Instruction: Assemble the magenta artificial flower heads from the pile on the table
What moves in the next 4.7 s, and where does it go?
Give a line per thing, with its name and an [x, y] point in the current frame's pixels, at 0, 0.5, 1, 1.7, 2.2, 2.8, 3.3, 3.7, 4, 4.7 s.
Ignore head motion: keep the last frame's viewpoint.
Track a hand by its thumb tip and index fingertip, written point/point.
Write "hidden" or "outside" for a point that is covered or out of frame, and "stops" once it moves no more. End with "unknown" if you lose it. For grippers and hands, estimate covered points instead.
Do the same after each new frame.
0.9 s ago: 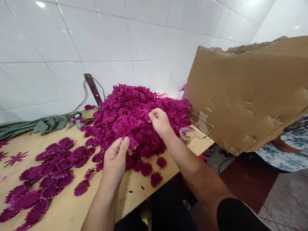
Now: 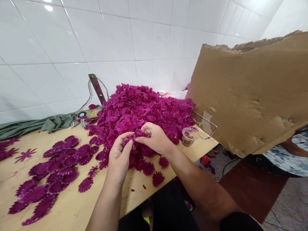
stack of magenta fabric petals: [134, 137] [132, 138] [129, 141] [132, 131] [134, 131] [129, 126] [150, 116] [135, 127] [131, 126] [128, 126]
left hand: [136, 139]/[133, 134] [133, 137]/[129, 148] [125, 140]/[123, 147] [130, 136]/[133, 135] [136, 131]/[131, 130] [135, 125]/[130, 123] [121, 127]/[116, 121] [138, 126]/[134, 124] [136, 127]/[129, 122] [130, 124]/[125, 125]
right hand: [134, 139]/[141, 134] [133, 141]/[134, 136] [142, 125]/[144, 126] [136, 123]/[141, 130] [134, 124]/[146, 132] [129, 130]/[129, 124] [148, 113]/[149, 113] [134, 129]/[134, 127] [132, 128]/[134, 125] [128, 128]/[130, 125]

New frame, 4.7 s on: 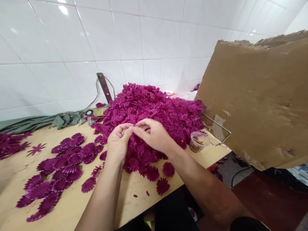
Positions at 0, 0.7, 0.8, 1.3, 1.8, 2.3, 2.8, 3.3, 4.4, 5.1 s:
stack of magenta fabric petals: hidden hidden hidden [95, 141] [96, 127] [197, 131] [196, 137] [175, 128] [146, 132] [139, 138]
left hand: [136, 127]/[131, 126] [132, 128]/[128, 120] [120, 126]/[122, 121] [99, 138]/[101, 136] [104, 127]/[103, 125] [156, 173]/[156, 170] [155, 175]/[156, 177] [151, 158]/[153, 158] unknown
right hand: [133, 130]/[135, 127] [158, 112]/[154, 106] [161, 115]/[158, 111] [204, 123]/[203, 122] [175, 134]/[174, 131] [190, 132]/[189, 132] [200, 145]/[197, 145] [172, 129]/[175, 134] [142, 130]/[149, 140] [134, 140]/[138, 143]

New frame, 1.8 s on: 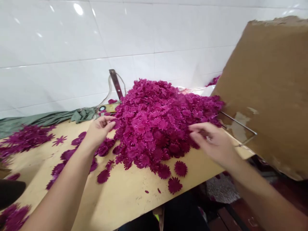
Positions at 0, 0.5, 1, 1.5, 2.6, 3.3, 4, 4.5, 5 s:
stack of magenta fabric petals: [109, 122] [215, 129] [211, 136] [190, 126] [158, 129] [151, 135] [153, 127] [156, 139] [151, 132]
left hand: [116, 122]/[115, 120] [169, 171]/[168, 168] [166, 173]/[167, 174] [164, 156]/[165, 156] unknown
right hand: [190, 132]/[189, 129] [207, 130]/[205, 131] [217, 145]/[212, 145] [186, 126]/[189, 132] [154, 126]/[162, 137] [147, 137]/[150, 140] [152, 122]/[156, 131] [149, 136]/[152, 140] [150, 132]/[149, 129]

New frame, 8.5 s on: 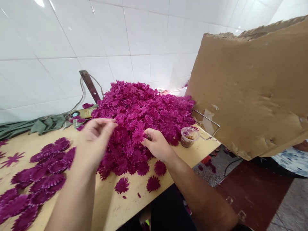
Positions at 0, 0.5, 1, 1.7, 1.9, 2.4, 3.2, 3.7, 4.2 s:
stack of magenta fabric petals: [139, 135] [138, 137] [136, 133] [132, 134] [131, 131] [136, 131] [136, 128] [135, 133] [130, 136]
left hand: [115, 122]/[112, 121] [100, 118]/[97, 118] [139, 139]/[136, 131] [126, 126]/[127, 129] [109, 116]/[107, 120] [128, 133]/[121, 120] [129, 133]/[132, 124] [109, 120]/[109, 124] [131, 128]/[122, 138]
right hand: [132, 140]/[138, 140] [131, 136]/[135, 140] [134, 130]/[140, 137] [128, 136]/[136, 131] [128, 136]/[134, 132] [131, 134]/[136, 133] [136, 129]/[138, 129] [132, 138]/[130, 136] [128, 141]/[127, 140]

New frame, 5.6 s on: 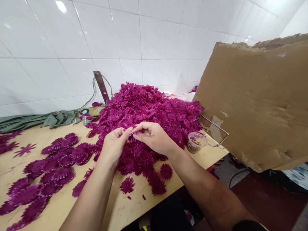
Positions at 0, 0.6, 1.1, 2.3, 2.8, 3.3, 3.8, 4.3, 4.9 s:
stack of magenta fabric petals: [135, 133] [160, 116] [145, 131] [149, 119] [143, 127] [150, 123] [152, 127] [151, 127] [153, 125]
left hand: [137, 129]/[128, 138] [111, 116]/[110, 133] [145, 130]/[141, 133] [121, 118]/[121, 114] [130, 116]/[128, 118] [136, 122]/[138, 119] [116, 111]/[114, 114] [149, 132]/[149, 128] unknown
right hand: [132, 136]/[131, 137] [155, 116]/[157, 116] [146, 132]/[144, 133] [145, 120]/[148, 124] [143, 123]/[151, 131] [146, 123]/[154, 130] [147, 125]/[154, 133] [148, 123]/[155, 133] [149, 126]/[151, 127]

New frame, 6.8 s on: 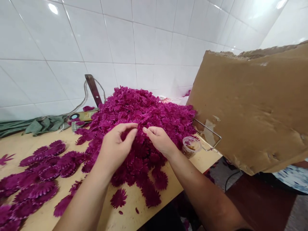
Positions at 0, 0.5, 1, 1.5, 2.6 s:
stack of magenta fabric petals: [145, 130] [151, 132] [145, 130] hidden hidden
left hand: [135, 132]/[138, 126] [109, 120]/[103, 119] [145, 132]/[145, 130] [104, 116]/[108, 115] [86, 122]/[98, 133]
right hand: [141, 128]/[150, 138] [147, 131]/[154, 138] [141, 125]/[147, 137] [146, 127]/[152, 132] [123, 134]/[127, 117]

